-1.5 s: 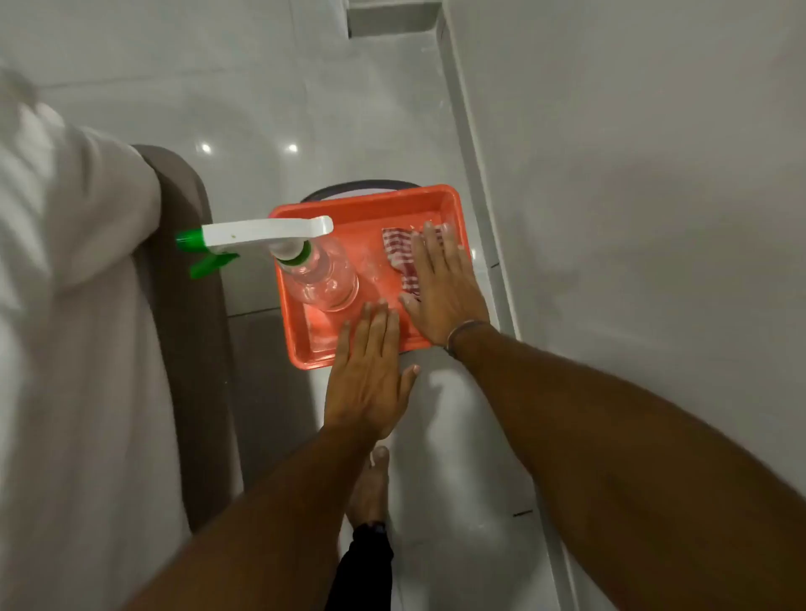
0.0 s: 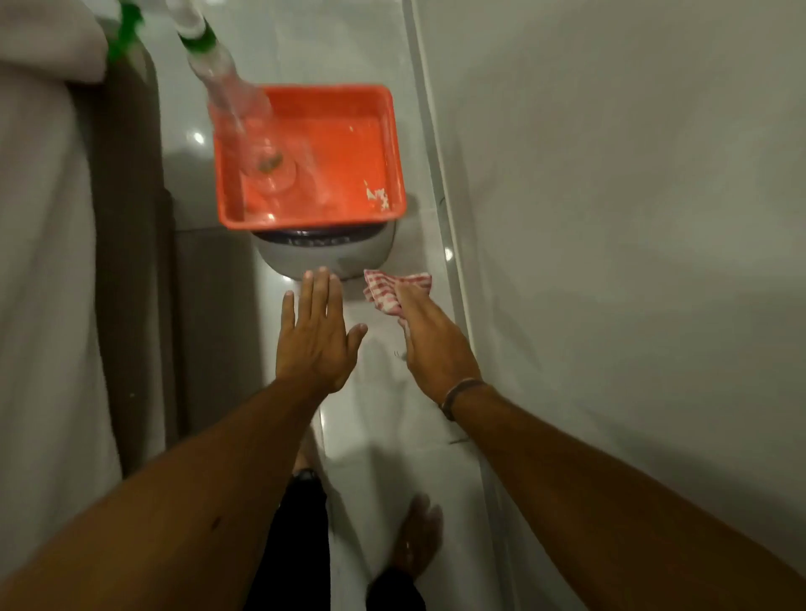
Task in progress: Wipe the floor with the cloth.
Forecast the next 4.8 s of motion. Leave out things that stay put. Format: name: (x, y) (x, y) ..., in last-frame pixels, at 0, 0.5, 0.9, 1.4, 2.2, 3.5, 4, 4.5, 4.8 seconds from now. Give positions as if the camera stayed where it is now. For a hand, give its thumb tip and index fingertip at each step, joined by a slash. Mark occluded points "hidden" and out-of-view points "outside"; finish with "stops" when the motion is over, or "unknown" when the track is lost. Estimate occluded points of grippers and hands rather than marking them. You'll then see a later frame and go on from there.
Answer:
red and white checkered cloth: (392, 291) (432, 378) (432, 369) (436, 337) (452, 432) (450, 426) (443, 381) (440, 362) (455, 459)
left hand: (365, 328)/(331, 287) (387, 420)/(366, 384) (385, 404)/(373, 374) (383, 404)/(373, 374) (385, 406)/(372, 374) (382, 405)/(371, 374) (382, 404)/(371, 375) (383, 405)/(373, 375) (380, 416)/(369, 387)
right hand: (399, 349)/(401, 301) (443, 401)/(436, 378) (423, 386)/(435, 361) (431, 353)/(442, 331) (448, 449)/(461, 430) (448, 443)/(455, 420) (437, 391)/(445, 370) (435, 381)/(446, 359) (461, 479)/(462, 459)

